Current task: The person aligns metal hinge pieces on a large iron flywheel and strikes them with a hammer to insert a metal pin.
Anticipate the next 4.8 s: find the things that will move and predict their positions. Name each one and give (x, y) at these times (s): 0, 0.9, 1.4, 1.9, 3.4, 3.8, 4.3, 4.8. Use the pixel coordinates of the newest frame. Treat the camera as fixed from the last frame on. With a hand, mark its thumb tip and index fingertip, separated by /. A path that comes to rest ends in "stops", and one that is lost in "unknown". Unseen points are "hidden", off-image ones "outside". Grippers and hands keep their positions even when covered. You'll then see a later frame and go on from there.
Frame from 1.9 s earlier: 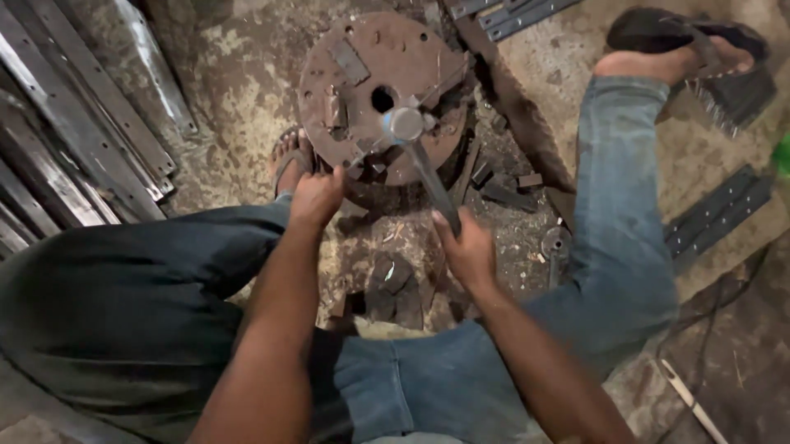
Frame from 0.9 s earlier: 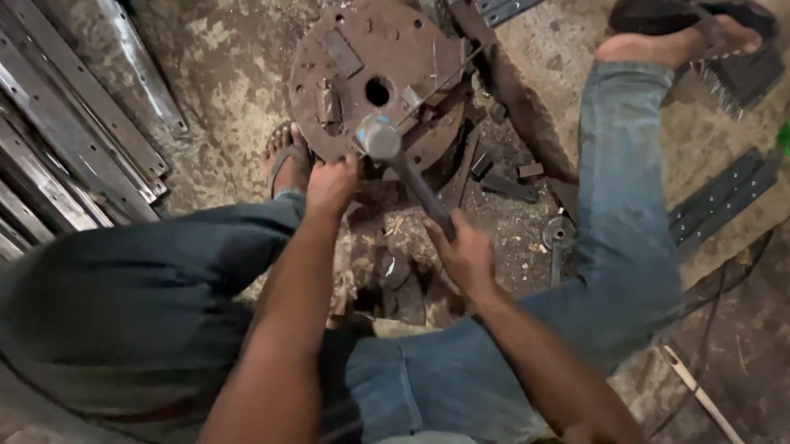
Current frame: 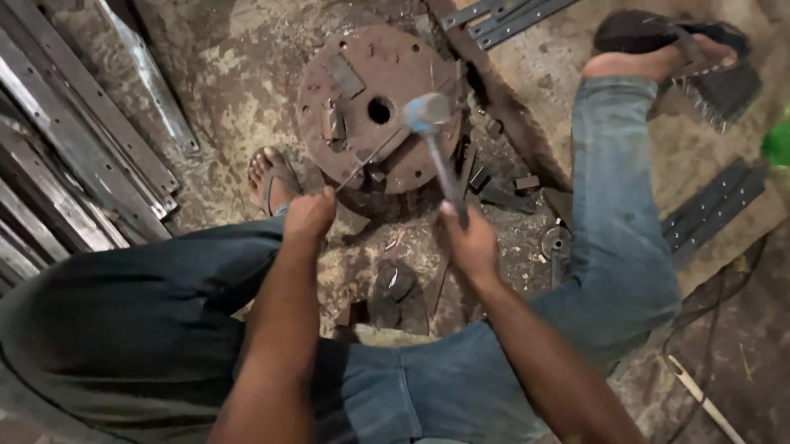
blue-headed hammer: (441, 160) (532, 132) (551, 130) (557, 141) stops
gray perforated metal hinge strip: (385, 147) (391, 126) (392, 139) (428, 143) (578, 203) (556, 206) stops
long rusty metal bar: (451, 232) (451, 232) (451, 232) hidden (448, 232) (503, 175) (535, 190) (539, 193)
left hand: (327, 198)/(324, 199) (344, 213)/(341, 191) (392, 220)/(393, 209) (425, 186)/(421, 189) (452, 239)/(440, 215) (504, 170)/(505, 177) (538, 179)/(543, 167) (540, 183)/(542, 170)
right hand: (445, 208)/(449, 219) (515, 167)/(522, 180) (542, 174)/(560, 167) (489, 165)/(501, 141) (580, 201)/(588, 191) (566, 201)/(568, 187) (563, 199)/(564, 183) (561, 198)/(564, 181)

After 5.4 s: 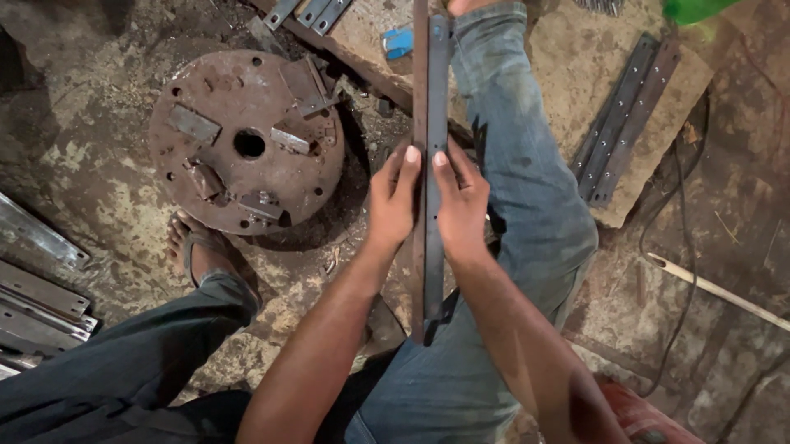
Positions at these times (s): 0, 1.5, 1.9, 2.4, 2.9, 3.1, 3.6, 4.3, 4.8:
gray perforated metal hinge strip: (437, 168) (435, 170) (455, 158) (433, 172) stops
long rusty metal bar: (420, 160) (419, 160) (402, 156) (406, 154) (412, 156) (415, 155) (418, 157) (416, 154) (409, 154)
left hand: (412, 152)/(421, 138) (410, 152)/(420, 138) (390, 140)/(404, 125) (396, 143)/(408, 129) (401, 147)/(411, 129) (405, 149)/(413, 131) (409, 151)/(417, 132) (407, 151)/(415, 134) (400, 144)/(412, 136)
right hand: (438, 158)/(439, 136) (432, 159)/(433, 136) (468, 150)/(446, 139) (432, 159)/(435, 146) (429, 159)/(430, 147) (432, 158)/(433, 146) (435, 156)/(435, 144) (431, 158)/(433, 141) (427, 165)/(431, 138)

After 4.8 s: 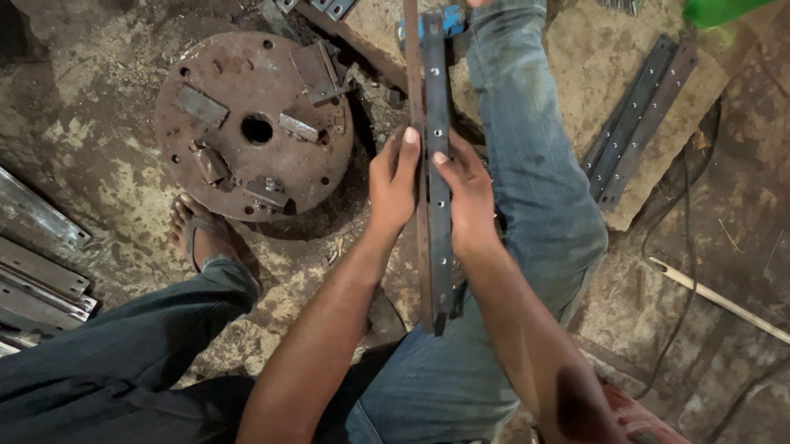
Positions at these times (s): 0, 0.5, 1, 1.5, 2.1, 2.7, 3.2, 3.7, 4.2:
left hand: (410, 134)/(423, 127) (422, 141)/(419, 121) (417, 142)/(415, 119) (413, 146)/(414, 120) (416, 143)/(420, 115) stops

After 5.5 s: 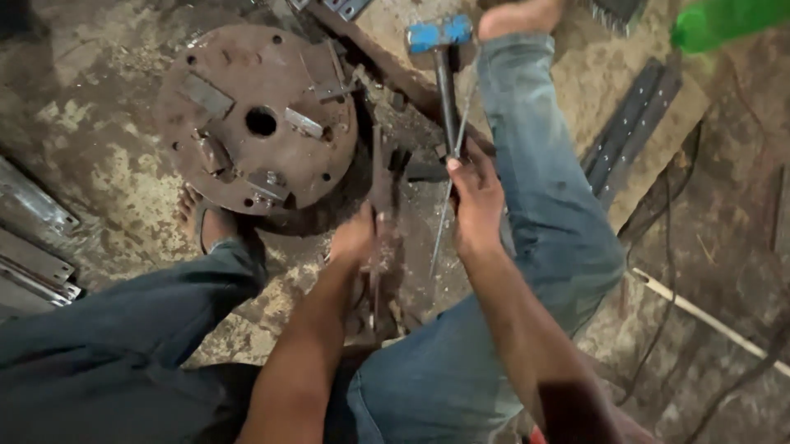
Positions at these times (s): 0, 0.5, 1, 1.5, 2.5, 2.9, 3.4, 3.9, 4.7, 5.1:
blue-headed hammer: (447, 96) (447, 96) (440, 108) (454, 120) (451, 92) (454, 118) (459, 114) (458, 113) (440, 91) (471, 81)
gray perforated metal hinge strip: (453, 173) (436, 157) (400, 113) (405, 89) (414, 104) (410, 113) (418, 91) (415, 95) (407, 122) (416, 99)
left hand: (379, 221)/(365, 207) (408, 189)/(422, 203) (383, 164)/(397, 182) (392, 143)/(393, 153) (391, 163)/(390, 168) (389, 169)/(385, 174) (406, 129)/(418, 145) (400, 149)/(408, 158) (390, 172)/(394, 186) (400, 165)/(403, 179)
right hand: (452, 166)/(463, 145) (430, 143)/(455, 119) (435, 157)/(456, 145) (441, 167)/(444, 179) (438, 141)/(449, 157) (443, 151)/(447, 161) (446, 149)/(431, 167) (444, 152)/(439, 175) (433, 126)/(443, 145) (455, 133)/(455, 151)

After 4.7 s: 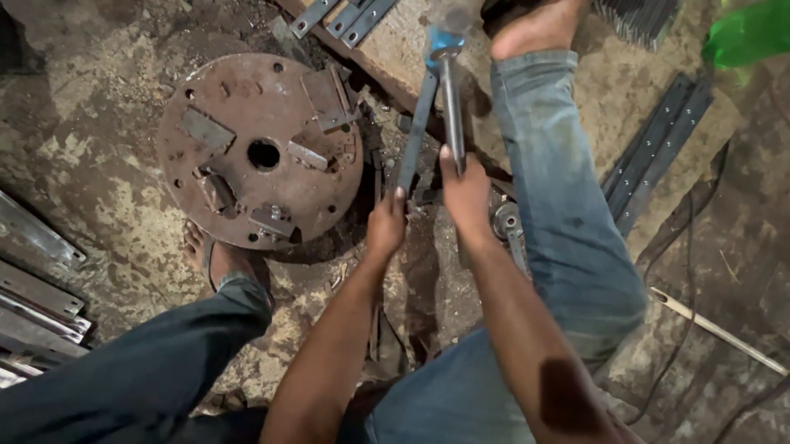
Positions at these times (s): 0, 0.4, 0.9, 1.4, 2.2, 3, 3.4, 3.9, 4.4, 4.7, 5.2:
blue-headed hammer: (453, 113) (488, 108) (464, 98) (489, 115) (487, 124) (469, 91) (466, 92) (477, 143) (472, 144) (473, 146) (475, 118)
gray perforated metal hinge strip: (416, 138) (425, 113) (428, 127) (426, 127) (439, 115) (424, 122) (422, 118) (425, 100) stops
left hand: (398, 192)/(403, 204) (409, 185)/(412, 196) (413, 191)/(409, 205) (409, 196)/(405, 209) (424, 159)/(439, 175) (405, 194)/(408, 208) (401, 193)/(407, 205) (403, 151)/(416, 165) (414, 134)/(428, 147) (413, 149)/(426, 164) (409, 172)/(411, 188)
right hand: (445, 151)/(455, 168) (469, 164)/(469, 178) (456, 145)/(466, 157) (472, 155)/(476, 172) (473, 158)/(455, 179) (457, 131)/(461, 149) (454, 140)/(462, 153) (466, 185)/(491, 187) (458, 192)/(481, 190) (460, 189)/(477, 192) (462, 171)/(454, 193)

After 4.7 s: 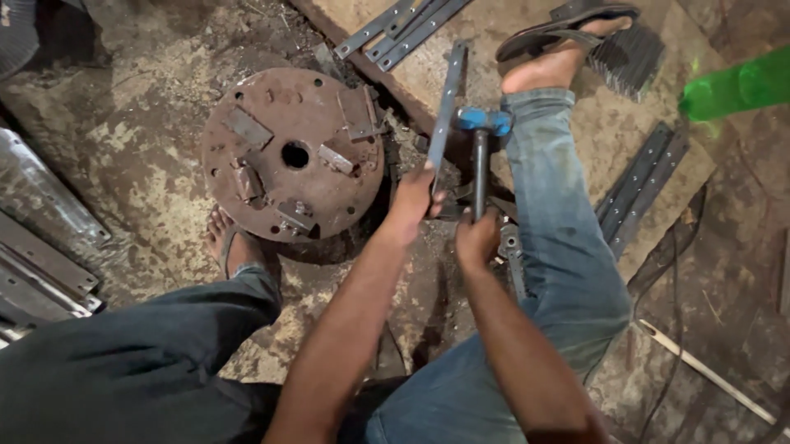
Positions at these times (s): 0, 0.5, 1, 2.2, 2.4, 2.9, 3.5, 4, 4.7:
blue-headed hammer: (480, 173) (485, 145) (470, 128) (477, 174) (490, 180) (490, 183) (503, 190) (503, 190) (486, 184)
gray perforated metal hinge strip: (444, 121) (440, 127) (436, 150) (441, 125) (447, 121) (454, 119) (490, 158) (488, 138) (451, 121)
left hand: (429, 166)/(439, 181) (421, 190)/(420, 207) (416, 207)/(414, 221) (422, 165)/(431, 172) (430, 168)/(439, 178) (435, 160)/(450, 171) (454, 151)/(452, 158) (430, 207)/(426, 228) (438, 162)/(451, 177)
right hand: (465, 209)/(481, 214) (470, 189)/(461, 209) (465, 160)/(457, 187) (461, 200)/(476, 208) (469, 204)/(488, 212) (471, 208)/(490, 213) (503, 163)/(503, 152) (500, 155)/(509, 144) (471, 199)/(487, 201)

